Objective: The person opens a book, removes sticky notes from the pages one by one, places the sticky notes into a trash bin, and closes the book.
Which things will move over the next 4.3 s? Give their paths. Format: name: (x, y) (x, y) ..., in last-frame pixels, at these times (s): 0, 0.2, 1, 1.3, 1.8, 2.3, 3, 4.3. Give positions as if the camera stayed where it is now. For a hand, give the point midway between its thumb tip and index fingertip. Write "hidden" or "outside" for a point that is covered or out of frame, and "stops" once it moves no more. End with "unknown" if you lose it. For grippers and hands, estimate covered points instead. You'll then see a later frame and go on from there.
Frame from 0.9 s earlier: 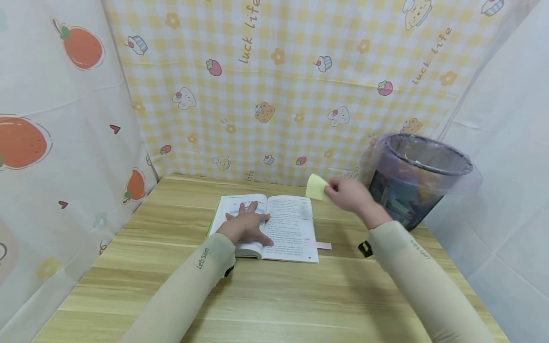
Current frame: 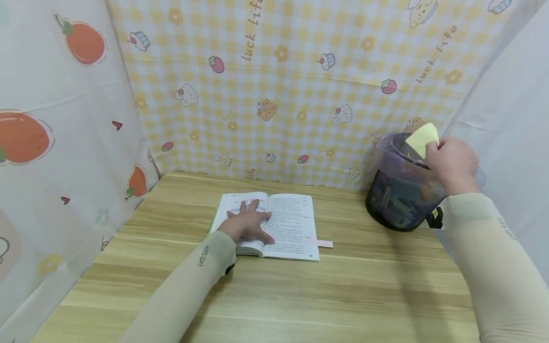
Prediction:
yellow square sticky note: (422, 139) (425, 145) (417, 155) (414, 158) stops
pink sticky note strip: (320, 243) (320, 243) (320, 243) (320, 243) (320, 243) (319, 243) (320, 241) (419, 144)
right hand: (437, 151) (447, 155) (385, 155) (348, 188) (325, 234) (323, 246) (328, 244) (434, 151)

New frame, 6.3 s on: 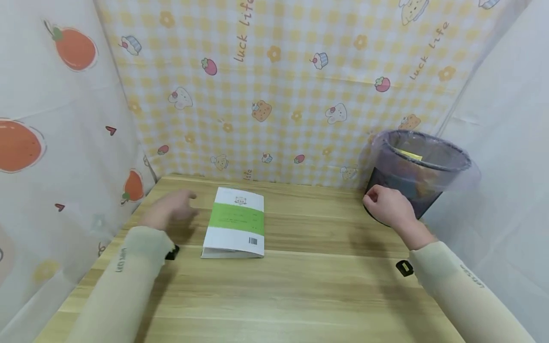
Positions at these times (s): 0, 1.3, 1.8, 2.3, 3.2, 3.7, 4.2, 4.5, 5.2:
white and green paperback book: (236, 222) (238, 224) (240, 226) (258, 229) (283, 234) (328, 219) (305, 226) (292, 231) (296, 230)
left hand: (196, 204) (222, 211) (222, 231) (239, 235) (264, 239) (248, 213) (245, 207) (245, 207) (273, 242)
right hand: (365, 200) (331, 208) (330, 215) (318, 228) (293, 235) (324, 204) (285, 214) (281, 209) (303, 243)

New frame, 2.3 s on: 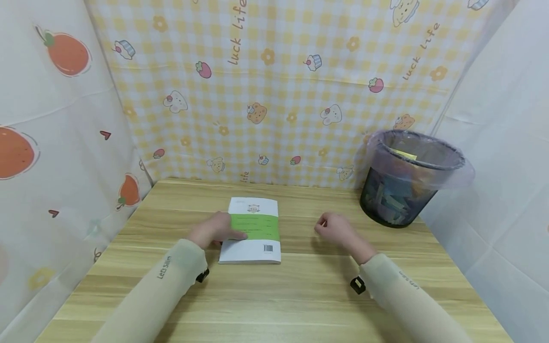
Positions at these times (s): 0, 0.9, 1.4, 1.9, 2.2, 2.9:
white and green paperback book: (252, 230) (279, 235) (323, 219) (300, 225) (289, 231) (288, 230)
left hand: (236, 237) (261, 241) (244, 216) (241, 209) (241, 209) (270, 244)
right hand: (315, 229) (290, 237) (320, 205) (281, 215) (277, 211) (301, 244)

